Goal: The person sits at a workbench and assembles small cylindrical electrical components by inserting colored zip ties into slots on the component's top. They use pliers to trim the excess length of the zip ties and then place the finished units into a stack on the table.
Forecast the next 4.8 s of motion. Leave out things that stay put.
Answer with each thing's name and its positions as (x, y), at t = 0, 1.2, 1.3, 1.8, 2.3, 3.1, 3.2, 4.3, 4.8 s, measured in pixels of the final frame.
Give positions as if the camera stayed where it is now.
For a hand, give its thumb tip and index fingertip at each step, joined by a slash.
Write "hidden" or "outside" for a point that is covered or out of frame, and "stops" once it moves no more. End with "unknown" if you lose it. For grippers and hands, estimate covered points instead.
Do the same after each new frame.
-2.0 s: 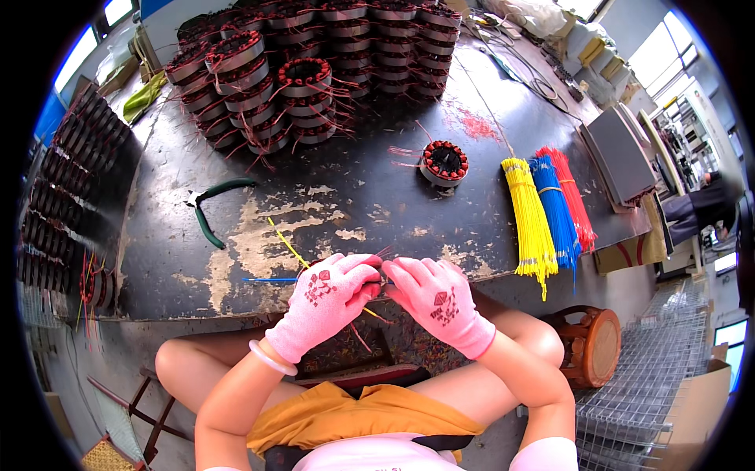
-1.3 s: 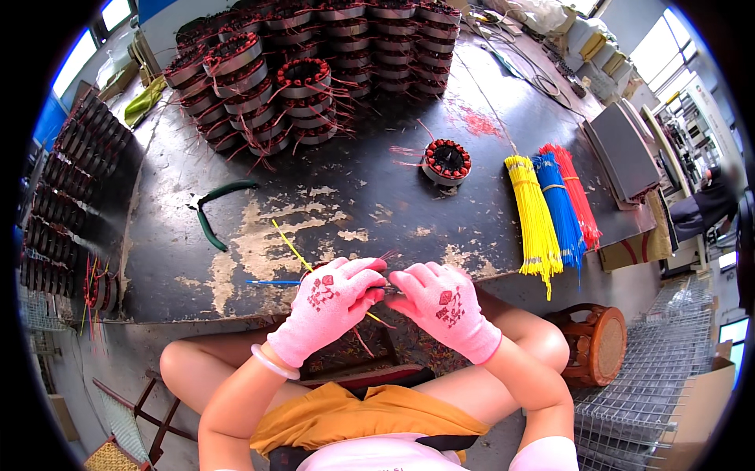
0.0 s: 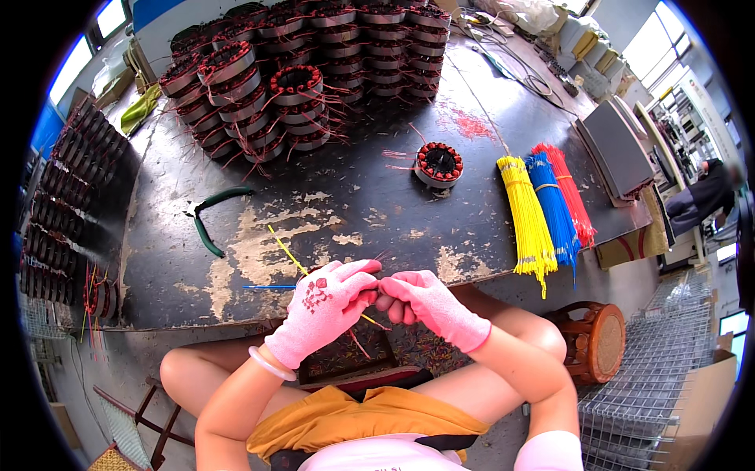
round stator with red copper windings: (362, 293) (335, 297) (335, 295) (336, 294) (339, 295) (349, 313) (352, 318) hidden hidden
thin red tie: hidden hidden hidden (575, 230) (580, 239) (304, 240) (293, 253) (255, 303) (265, 305)
thin blue tie: (272, 287) (267, 304) (262, 305) (263, 304) (261, 303) hidden hidden (258, 282) (267, 282)
left hand: (367, 295)/(372, 287) (341, 274)/(350, 255) (337, 273)/(345, 255) (338, 274)/(346, 255) (340, 275)/(348, 255) (431, 328)/(458, 325) (344, 286)/(361, 275) (353, 283)/(355, 273) (365, 285)/(364, 275)
right hand: (382, 281)/(376, 300) (592, 237)/(589, 247) (589, 227)/(587, 242) (580, 233)/(577, 240) (590, 245)/(584, 252) (478, 355)/(486, 351) (453, 293)/(447, 293) (378, 274)/(373, 265) (372, 265)/(368, 265)

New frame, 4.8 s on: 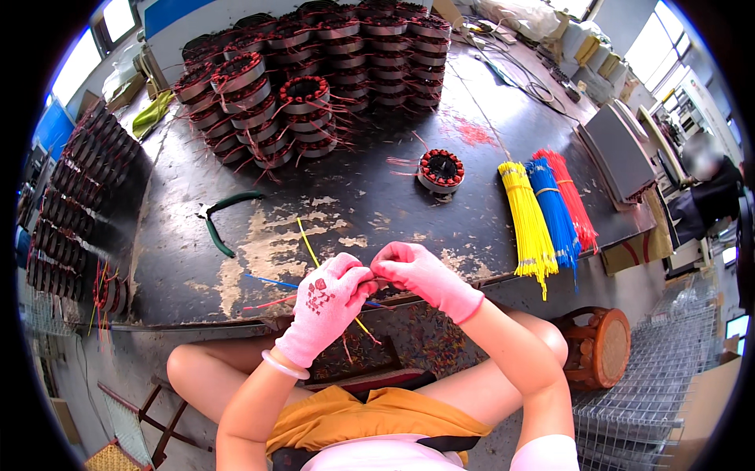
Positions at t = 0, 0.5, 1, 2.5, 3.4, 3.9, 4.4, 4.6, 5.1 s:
right hand: (375, 267)/(372, 268) (380, 288)/(383, 278) (377, 281)/(379, 274) (391, 291)/(388, 283) (410, 266)/(408, 278) (378, 297)/(376, 295) (380, 286)/(380, 287) (382, 288)/(387, 282) (384, 290)/(389, 286)

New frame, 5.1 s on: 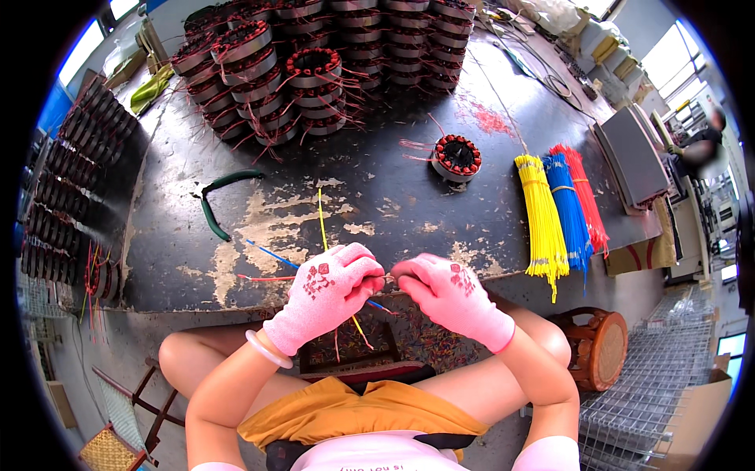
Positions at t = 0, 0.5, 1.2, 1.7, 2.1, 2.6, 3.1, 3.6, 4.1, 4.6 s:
round stator with red copper windings: hidden hidden (339, 285) (331, 274) (325, 265) (318, 254) (315, 255) (311, 257) (305, 254) (305, 253)
green-handled cutting pliers: (216, 199) (216, 199) (216, 199) (216, 199) (226, 187) (427, 264) (391, 283) (385, 271) (404, 273) (389, 266)
thin red tie: (269, 279) (272, 279) (253, 288) hidden hidden hidden hidden hidden hidden hidden
left hand: (373, 283)/(377, 274) (377, 283)/(380, 275) (348, 320)/(367, 255) (381, 282)/(379, 234) (380, 286)/(370, 238) (332, 289)/(337, 224) (325, 290)/(336, 226) (326, 289)/(336, 226) (316, 286)/(310, 213) (315, 284)/(311, 216)
right hand: (392, 282)/(397, 277) (403, 271)/(411, 277) (386, 255)/(395, 267) (230, 224)/(260, 162) (229, 194)/(260, 196) (431, 291)/(405, 282) (393, 294)/(374, 307) (387, 273)/(373, 296) (405, 278)/(388, 295) (385, 275)/(385, 289)

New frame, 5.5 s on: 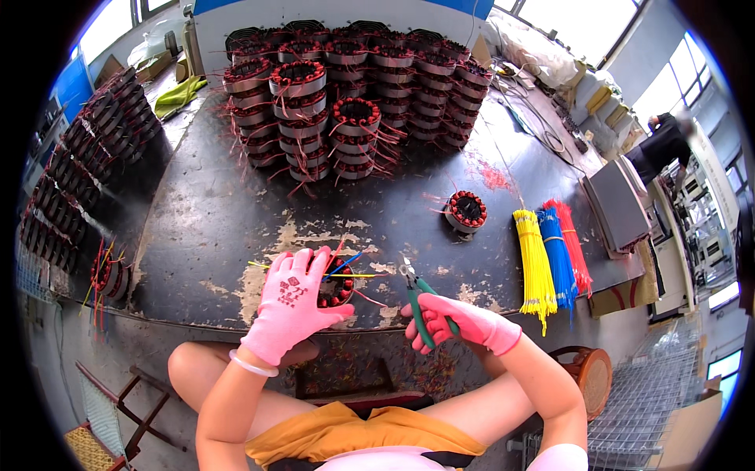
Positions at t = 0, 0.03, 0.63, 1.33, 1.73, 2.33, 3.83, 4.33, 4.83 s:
round stator with red copper windings: (329, 284) (329, 284) (329, 283) (327, 283) (322, 279) (323, 280) (204, 297) (195, 297) (90, 276)
green-handled cutting pliers: (422, 297) (423, 298) (410, 311) (416, 299) (399, 306) (397, 301) (252, 231) stops
left hand: (340, 313)/(324, 250) (338, 313)/(321, 250) (337, 312)/(324, 250) (342, 307)/(313, 249) (339, 299)/(298, 249) (340, 298)/(300, 249) (218, 313)/(180, 271) (214, 311)/(181, 271) (100, 288)/(71, 259)
right hand: (421, 299)/(405, 316) (422, 301)/(405, 316) (414, 324)/(410, 338) (416, 297)/(399, 315) (400, 306)/(385, 328) (399, 296)/(387, 321) (342, 341)/(323, 299) (366, 302)/(354, 262) (380, 284)/(373, 251)

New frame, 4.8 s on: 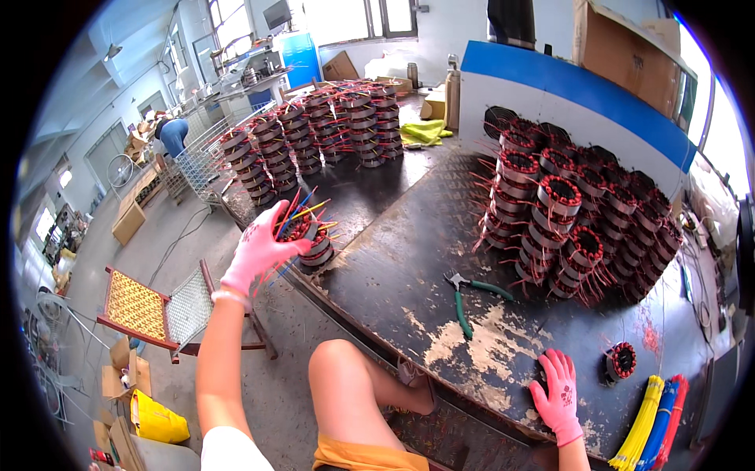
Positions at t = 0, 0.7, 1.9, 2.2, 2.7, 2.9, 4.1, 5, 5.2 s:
round stator with red copper windings: (297, 228) (310, 226) (317, 217) (314, 234) stops
round stator with red copper windings: (621, 361) (621, 361) (621, 366) (609, 353) (509, 373) (507, 372) (496, 377) (503, 372) (506, 374)
left hand: (308, 246)/(285, 202) (317, 238)/(302, 203) (323, 215)/(310, 183) (432, 354)/(458, 321) (483, 398)/(510, 375) (482, 401)/(507, 379) (474, 411)/(496, 385) (479, 405)/(502, 381) (482, 403)/(506, 380)
right hand: (533, 388)/(543, 359) (535, 387)/(546, 358) (612, 373)/(629, 352) (588, 373)/(597, 363) (538, 415)/(555, 380) (563, 395)/(578, 361) (588, 297)/(600, 285) (614, 340)/(632, 323) (611, 348)/(631, 330)

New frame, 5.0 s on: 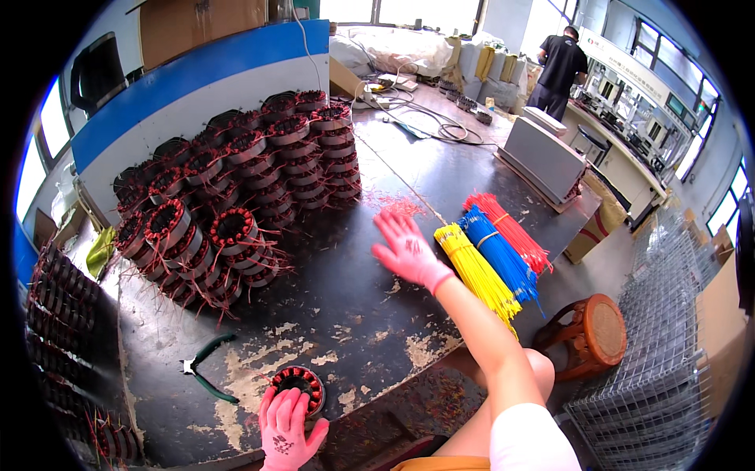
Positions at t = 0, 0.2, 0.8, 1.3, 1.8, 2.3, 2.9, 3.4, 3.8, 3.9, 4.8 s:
round stator with red copper windings: (297, 392) (301, 390) (300, 380) (307, 380) (328, 386) (330, 385) (333, 389) (327, 399) (332, 416) (329, 417) hidden
thin yellow tie: hidden hidden hidden hidden hidden hidden hidden (465, 245) (355, 364) (353, 424) (303, 406)
left hand: (321, 425)/(303, 399) (320, 421)/(306, 395) (322, 390)/(305, 374) (330, 397)/(314, 380) (335, 414)/(330, 397) (353, 401)/(339, 384) (352, 408)/(342, 393) (337, 427)/(334, 411) (352, 427)/(326, 407) (349, 434)/(353, 429) (294, 422)/(294, 405)
right hand: (372, 250)/(377, 218) (374, 259)/(380, 225) (517, 333)/(525, 347) (506, 314)/(508, 321) (500, 300)/(508, 298) (513, 295)/(517, 294) (459, 249)/(469, 246) (461, 247)/(471, 243) (394, 370)/(398, 358) (370, 447)/(372, 429) unknown

